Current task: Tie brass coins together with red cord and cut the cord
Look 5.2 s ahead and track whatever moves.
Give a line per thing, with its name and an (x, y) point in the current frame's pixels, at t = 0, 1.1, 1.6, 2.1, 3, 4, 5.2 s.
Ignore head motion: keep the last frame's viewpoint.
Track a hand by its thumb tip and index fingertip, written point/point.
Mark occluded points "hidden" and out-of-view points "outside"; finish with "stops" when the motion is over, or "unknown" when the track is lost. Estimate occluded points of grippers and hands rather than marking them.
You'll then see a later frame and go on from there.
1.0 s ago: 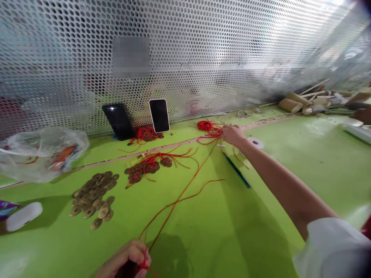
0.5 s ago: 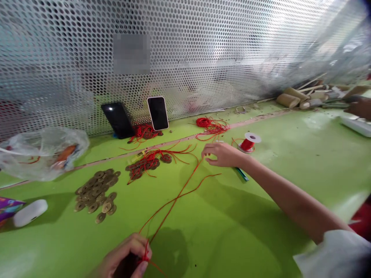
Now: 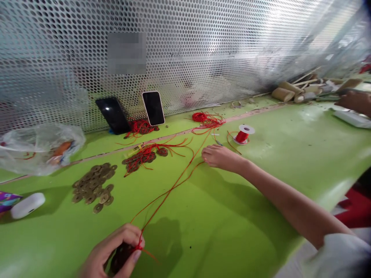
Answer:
brass coin bundle knotted with red cord: hidden (123, 256) hidden hidden (130, 274) (138, 243) (138, 214)
long red cord: (172, 189) (174, 191) hidden hidden (170, 195) (167, 202) (171, 198)
flower-shaped coin charm with red cord: (162, 152) (162, 152) (162, 152) (162, 152) (156, 179) (147, 198) (156, 182)
right hand: (205, 158)/(205, 159) (178, 152)/(175, 146) (166, 140)/(166, 141) (162, 148)/(159, 146) (161, 172)/(162, 171) (179, 184)/(177, 180) (167, 170)/(165, 167)

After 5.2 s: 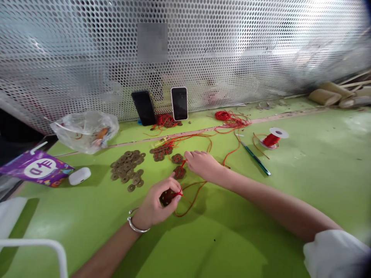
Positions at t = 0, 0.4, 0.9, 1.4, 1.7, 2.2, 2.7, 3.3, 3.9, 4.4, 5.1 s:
brass coin bundle knotted with red cord: (169, 197) (169, 198) (168, 199) (170, 201) (170, 202) (170, 201) (172, 201) (172, 202) stops
bunch of coin charms with red cords: (162, 151) (162, 151) (162, 151) (162, 152) (161, 152) (158, 154) (153, 155) (160, 152) (163, 152) stops
flower-shaped coin charm with red cord: (179, 172) (179, 172) (173, 160) hidden hidden hidden hidden hidden hidden hidden hidden
left hand: (179, 193)/(179, 199) (179, 195)/(180, 199) (179, 197)/(179, 200) (180, 200)/(181, 201) (181, 201)/(182, 202) (180, 199)/(180, 203) (181, 198)/(181, 202) (180, 200)/(180, 203) (182, 202)/(182, 203) stops
right hand: (190, 163)/(188, 160) (187, 164)/(185, 161) (170, 151)/(173, 152) (174, 149)/(169, 143) (171, 145)/(168, 142) (152, 145)/(153, 143) (146, 138)/(147, 145) (153, 142)/(154, 145) (177, 144)/(170, 139) (175, 143)/(164, 140) (174, 142)/(169, 140)

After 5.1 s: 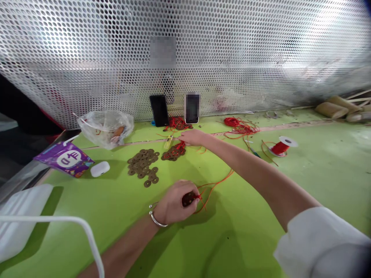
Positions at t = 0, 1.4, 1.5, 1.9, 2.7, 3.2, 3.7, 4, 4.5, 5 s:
bunch of coin charms with red cords: (174, 152) (174, 152) (173, 152) (174, 152) (181, 143) (171, 152) (175, 141) (161, 153) (180, 154) (181, 153)
right hand: (185, 143)/(180, 141) (185, 142)/(184, 140) (186, 142)/(185, 141) (184, 145)/(185, 145) (171, 122)/(184, 125) (167, 127)/(179, 132) (166, 127)/(180, 128) (169, 128)/(181, 132) (192, 139)/(196, 141) (196, 146)/(195, 143)

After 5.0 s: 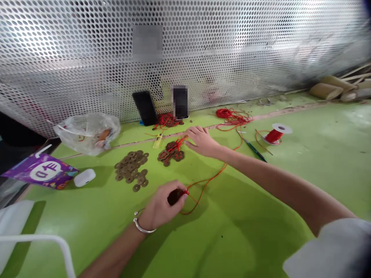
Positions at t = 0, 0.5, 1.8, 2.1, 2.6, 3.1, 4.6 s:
brass coin bundle knotted with red cord: (175, 197) (169, 190) (170, 190) (172, 192) (184, 211) (190, 213) (189, 216)
long red cord: (206, 183) (202, 191) (201, 191) (201, 191) (203, 188) (202, 198) (203, 190)
brass coin: hidden hidden (145, 183) (145, 183) (145, 183) (145, 185) (183, 175)
left hand: (186, 195)/(186, 198) (181, 188)/(180, 190) (183, 188)/(181, 193) (183, 190)/(182, 195) (192, 213)/(193, 213) (194, 217)/(196, 217) (195, 214)/(195, 215)
right hand: (185, 143)/(185, 140) (199, 173)/(196, 175) (198, 179)/(196, 182) (198, 179)/(195, 182) (160, 179)/(156, 177) (142, 186)/(141, 180) (184, 174)/(183, 174)

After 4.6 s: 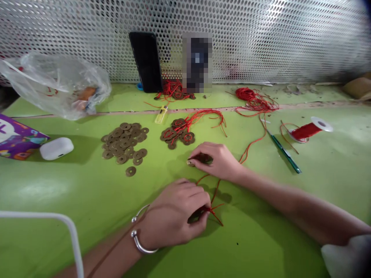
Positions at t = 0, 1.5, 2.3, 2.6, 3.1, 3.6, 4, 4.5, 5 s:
brass coin: (202, 158) (196, 156) (197, 157) (193, 164) (193, 165) (189, 162) (188, 160) stops
right hand: (193, 162)/(191, 161) (198, 158)/(190, 151) (201, 161)/(188, 158) (197, 164)/(189, 169) (199, 169)/(189, 167) (192, 165)/(187, 162) (189, 164)/(185, 160) (191, 163)/(184, 161) (189, 161)/(184, 159)

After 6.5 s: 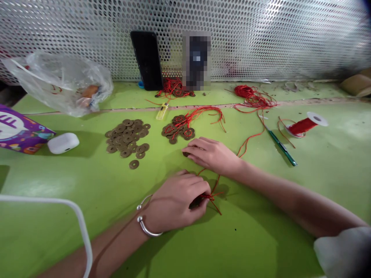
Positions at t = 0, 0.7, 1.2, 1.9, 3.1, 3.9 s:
long red cord: (218, 178) (216, 185) (216, 185) (223, 168) stops
brass coin: (134, 164) (133, 165) (132, 168) (203, 145) (191, 147) (186, 151)
right hand: (189, 156)/(184, 153) (136, 166)/(134, 162) (135, 167)/(133, 168) (206, 146)/(196, 145) (196, 147)/(185, 145) (192, 148)/(182, 147)

